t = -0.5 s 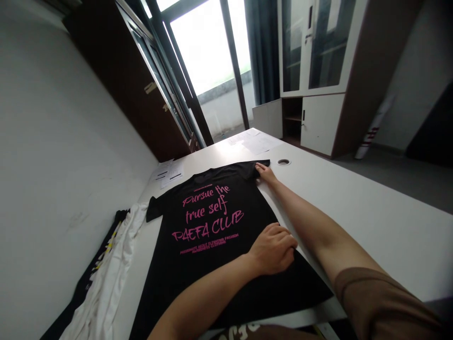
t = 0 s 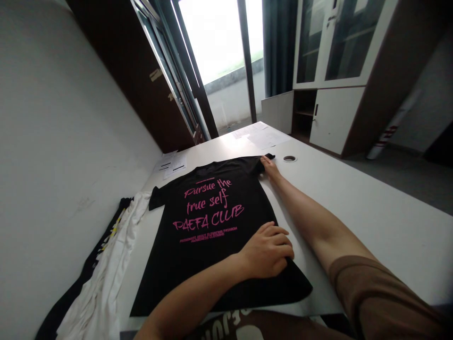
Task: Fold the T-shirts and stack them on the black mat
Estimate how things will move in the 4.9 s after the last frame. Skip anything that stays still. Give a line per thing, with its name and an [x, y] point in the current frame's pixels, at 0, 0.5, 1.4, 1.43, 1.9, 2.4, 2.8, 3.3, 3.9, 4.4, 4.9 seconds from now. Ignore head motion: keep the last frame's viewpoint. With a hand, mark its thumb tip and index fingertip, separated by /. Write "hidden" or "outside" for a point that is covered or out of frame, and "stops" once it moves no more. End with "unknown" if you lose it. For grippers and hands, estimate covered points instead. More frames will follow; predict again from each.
black T-shirt with pink lettering: [211, 225] [209, 224] [194, 230] stops
left hand: [286, 260]/[292, 262] [257, 259]/[266, 260] [212, 266]/[216, 261] [215, 269]/[217, 264] [217, 279]/[216, 282] [205, 287]/[208, 285] [184, 289]/[190, 287] [223, 299]/[222, 296] [236, 293]/[237, 256] [237, 288]/[232, 250] [230, 257]/[234, 235]
right hand: [261, 159]/[260, 157] [237, 150]/[235, 150] [183, 182]/[184, 179] [184, 183]/[185, 180] [195, 193]/[194, 186] [222, 176]/[223, 175] [220, 184]/[220, 180] [220, 183]/[219, 181] [204, 197]/[205, 188] [215, 185]/[217, 176] [219, 183]/[223, 176]

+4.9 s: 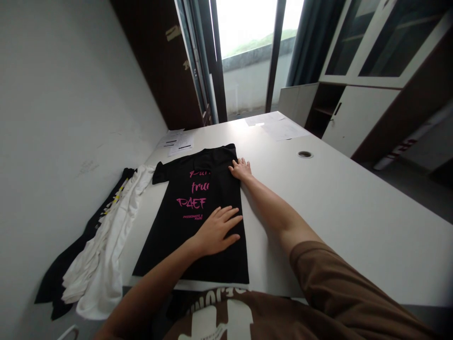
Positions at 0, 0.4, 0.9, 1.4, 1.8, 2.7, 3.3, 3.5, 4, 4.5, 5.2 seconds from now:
black T-shirt with pink lettering: [200, 208] [202, 209] [202, 209] [201, 207] [203, 205] [201, 209] [199, 205] [198, 204] [210, 200] [210, 202] [209, 204]
left hand: [239, 237]/[244, 217] [233, 204]/[229, 190] [235, 213]/[234, 196] [236, 223]/[242, 205] [235, 219]/[240, 202] [190, 180]/[192, 176] [164, 172]/[162, 171] [167, 164]/[165, 165] [203, 156]/[203, 149] [207, 194]/[212, 184] [196, 253]/[194, 249]
right hand: [229, 167]/[234, 161] [226, 170]/[228, 163] [220, 171]/[221, 163] [219, 161]/[222, 155] [224, 152]/[228, 148] [231, 177]/[231, 170] [217, 187]/[215, 181] [217, 187]/[215, 181] [218, 187]/[215, 181] [223, 180]/[221, 174] [220, 165]/[222, 163]

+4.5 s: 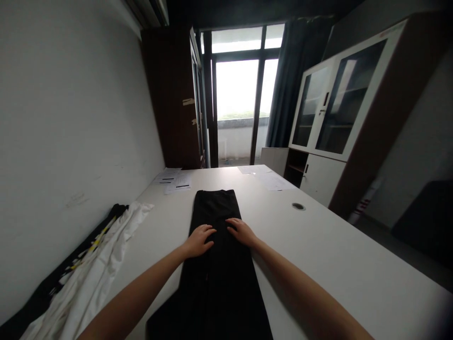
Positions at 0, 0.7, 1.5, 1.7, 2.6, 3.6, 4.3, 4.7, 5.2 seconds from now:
black T-shirt with pink lettering: [216, 255] [217, 261] [209, 251] [206, 245] [202, 241] [205, 243] [211, 258] [213, 266] [213, 266]
left hand: [211, 244]/[217, 232] outside/[208, 335] [215, 298]/[215, 286] [213, 303]/[218, 281] [211, 296]/[217, 277] [215, 303]/[223, 275] [200, 264]/[203, 245] stops
right hand: [228, 228]/[225, 221] [223, 211]/[224, 208] [219, 203]/[217, 203] [207, 197]/[207, 194] [204, 194]/[204, 194] [230, 207]/[233, 204] [220, 230]/[220, 222] stops

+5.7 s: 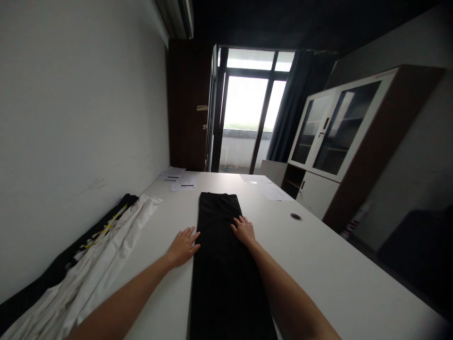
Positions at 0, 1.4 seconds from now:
left hand: [199, 246]/[201, 233] outside/[256, 326]

